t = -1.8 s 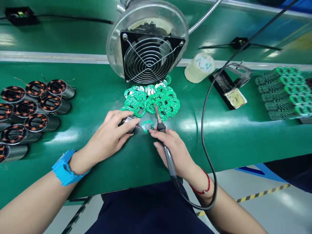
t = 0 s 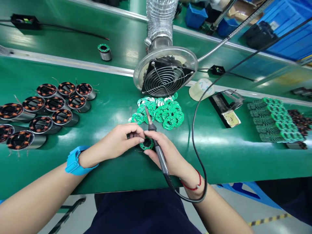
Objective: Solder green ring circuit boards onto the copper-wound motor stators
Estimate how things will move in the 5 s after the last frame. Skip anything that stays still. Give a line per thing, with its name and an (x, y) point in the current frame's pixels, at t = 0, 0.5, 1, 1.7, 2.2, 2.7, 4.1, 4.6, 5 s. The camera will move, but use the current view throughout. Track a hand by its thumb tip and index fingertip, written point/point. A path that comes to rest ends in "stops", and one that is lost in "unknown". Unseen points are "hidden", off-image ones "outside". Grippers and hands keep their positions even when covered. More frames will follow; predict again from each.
soldering iron: (159, 151) (165, 159) (194, 162) (160, 156) (159, 156) (171, 162) (161, 149) (158, 156) (166, 162)
copper-wound motor stator: (146, 144) (146, 143) (147, 144) (146, 143) (147, 142) stops
left hand: (142, 136)/(142, 141) (144, 136)/(141, 139) (143, 135)/(139, 138) (141, 134)/(140, 136) (143, 135)/(142, 137) (139, 136)/(139, 142) (140, 141)/(139, 142) (150, 140)/(145, 141) (145, 139)/(142, 142)
right hand: (145, 149)/(143, 132) (154, 147)/(148, 134) (177, 157)/(167, 145) (148, 148)/(142, 134) (146, 149)/(142, 135) (157, 148)/(153, 136) (148, 144)/(147, 128) (145, 153)/(144, 133) (154, 149)/(148, 137)

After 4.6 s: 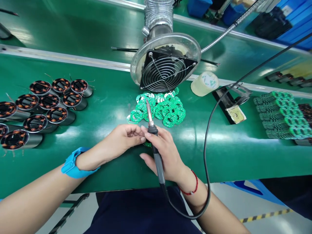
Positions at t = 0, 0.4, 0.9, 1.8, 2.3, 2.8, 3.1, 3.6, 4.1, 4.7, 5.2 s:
soldering iron: (157, 155) (165, 162) (197, 169) (160, 148) (171, 155) (171, 155) (184, 161) (184, 149) (185, 166) (170, 156) (183, 155)
copper-wound motor stator: (148, 140) (147, 139) (148, 140) (147, 139) (146, 143) (147, 145) (145, 142) (147, 141) (143, 148) (143, 137) (143, 139)
green ring circuit board: (148, 140) (147, 138) (148, 138) (148, 139) (147, 143) (147, 145) (146, 142) (148, 153) (143, 149) stops
left hand: (148, 138)/(144, 140) (143, 137)/(141, 141) (139, 135)/(138, 140) (146, 138)/(146, 134) (151, 141)/(158, 130) (149, 142)/(155, 129) (150, 142)/(157, 136) (136, 143)/(157, 129) (148, 150)/(151, 139) (136, 145)/(149, 137) (140, 147)/(143, 128)
right hand: (143, 151)/(141, 131) (153, 147)/(146, 135) (176, 162)/(165, 151) (145, 146)/(144, 128) (148, 156)/(159, 134) (147, 155)/(157, 132) (158, 145)/(164, 131) (160, 148)/(163, 131) (159, 155)/(163, 137) (155, 144)/(152, 134) (152, 150)/(159, 127)

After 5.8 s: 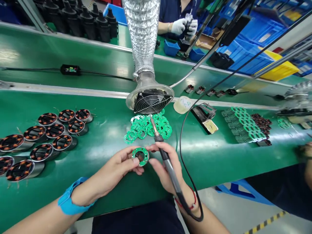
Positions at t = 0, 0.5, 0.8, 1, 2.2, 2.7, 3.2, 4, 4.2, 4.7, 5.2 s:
soldering iron: (167, 162) (165, 154) (159, 153) (181, 142) hidden hidden (215, 159) (165, 158) (181, 161) (183, 162) (181, 164)
copper-wound motor stator: (140, 156) (135, 155) (136, 156) (130, 148) (106, 81) (4, 67) stops
green ring circuit board: (140, 157) (137, 158) (137, 159) (130, 149) hidden outside stops
copper-wound motor stator: (78, 127) (78, 127) (78, 127) (78, 127) hidden (79, 128) (95, 144) (130, 155) (133, 154) stops
left hand: (143, 159)/(146, 152) (136, 160)/(137, 144) (136, 159)/(139, 145) (132, 146)/(131, 136) (118, 79)/(115, 75) (87, 116)/(83, 117) (98, 147)/(99, 146) (130, 159)/(134, 152) (134, 157)/(139, 147) (137, 155)/(141, 145) (136, 154)/(141, 145)
right hand: (148, 159)/(152, 144) (148, 151)/(148, 140) (146, 147)/(146, 136) (170, 133)/(168, 126) unknown

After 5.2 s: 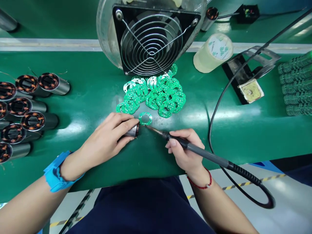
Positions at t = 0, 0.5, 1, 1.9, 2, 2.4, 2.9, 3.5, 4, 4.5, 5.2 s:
soldering iron: (195, 149) (193, 150) (180, 151) (158, 148) (157, 146) (162, 143) (198, 117) (197, 116) (195, 116) (193, 129) (158, 144)
copper-wound motor stator: (131, 130) (131, 131) (130, 129) (143, 136) stops
green ring circuit board: (145, 119) (145, 119) (145, 119) (145, 135) stops
bunch of copper-wound motor stators: (210, 18) (210, 18) (210, 18) (210, 18) (210, 18) (210, 18) (93, 24) (121, 39) (118, 35) (50, 85) (52, 104)
left hand: (132, 134)/(139, 122) (133, 134)/(140, 122) (134, 134)/(137, 121) (134, 135)/(137, 133) (131, 133)/(134, 136) (73, 44)/(75, 43) outside (122, 22)/(122, 8) (126, 22)/(124, 15) (40, 94)/(70, 89) (132, 130)/(132, 136)
right hand: (167, 138)/(168, 135) (168, 139)/(169, 135) (164, 137)/(159, 128) (142, 143)/(138, 124) (142, 142)/(135, 126) (147, 139)/(142, 119) (176, 117)/(183, 100) (179, 113)/(182, 102) (179, 114)/(184, 100) (177, 120)/(177, 108) (145, 140)/(135, 123)

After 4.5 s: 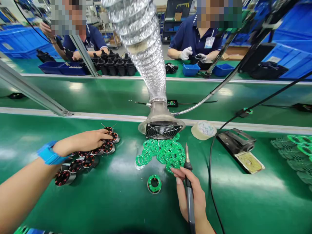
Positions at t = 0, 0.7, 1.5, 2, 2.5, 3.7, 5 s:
soldering iron: (189, 189) (163, 197) (168, 202) (188, 213) (187, 210) (165, 202) (165, 192)
bunch of copper-wound motor stators: (108, 140) (103, 149) stops
left hand: (102, 144)/(114, 141) (144, 178)/(144, 184) (148, 173)/(148, 178) (148, 173)/(148, 176) (147, 173)/(148, 176) (148, 176)/(148, 180) (147, 174)/(148, 176)
right hand: (178, 177)/(177, 168) (153, 191)/(148, 173) (160, 187)/(153, 178) (172, 202)/(167, 187) (173, 198)/(172, 182) (157, 188)/(150, 179) (154, 186)/(150, 169)

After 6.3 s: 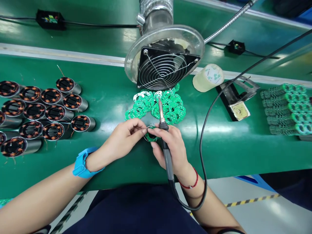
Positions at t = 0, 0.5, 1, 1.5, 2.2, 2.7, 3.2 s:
soldering iron: (166, 148) (197, 165) (196, 161) (164, 144) (168, 151) (176, 162) (180, 145)
copper-wound motor stator: (151, 135) (151, 135) (151, 135) (151, 136) (151, 140) (146, 142) (145, 139)
green ring circuit board: (151, 134) (151, 134) (151, 134) (152, 135) (151, 140) (146, 142) (146, 151)
left hand: (147, 129)/(146, 133) (143, 128)/(143, 133) (143, 127)/(144, 133) (146, 129)/(147, 129) (152, 138)/(165, 134) (146, 139)/(154, 127) (136, 140)/(151, 131)
right hand: (152, 140)/(148, 129) (177, 157)/(169, 143) (175, 151)/(176, 134) (149, 142)/(150, 126) (148, 151)/(158, 133) (159, 145)/(161, 136) (155, 142)/(159, 128)

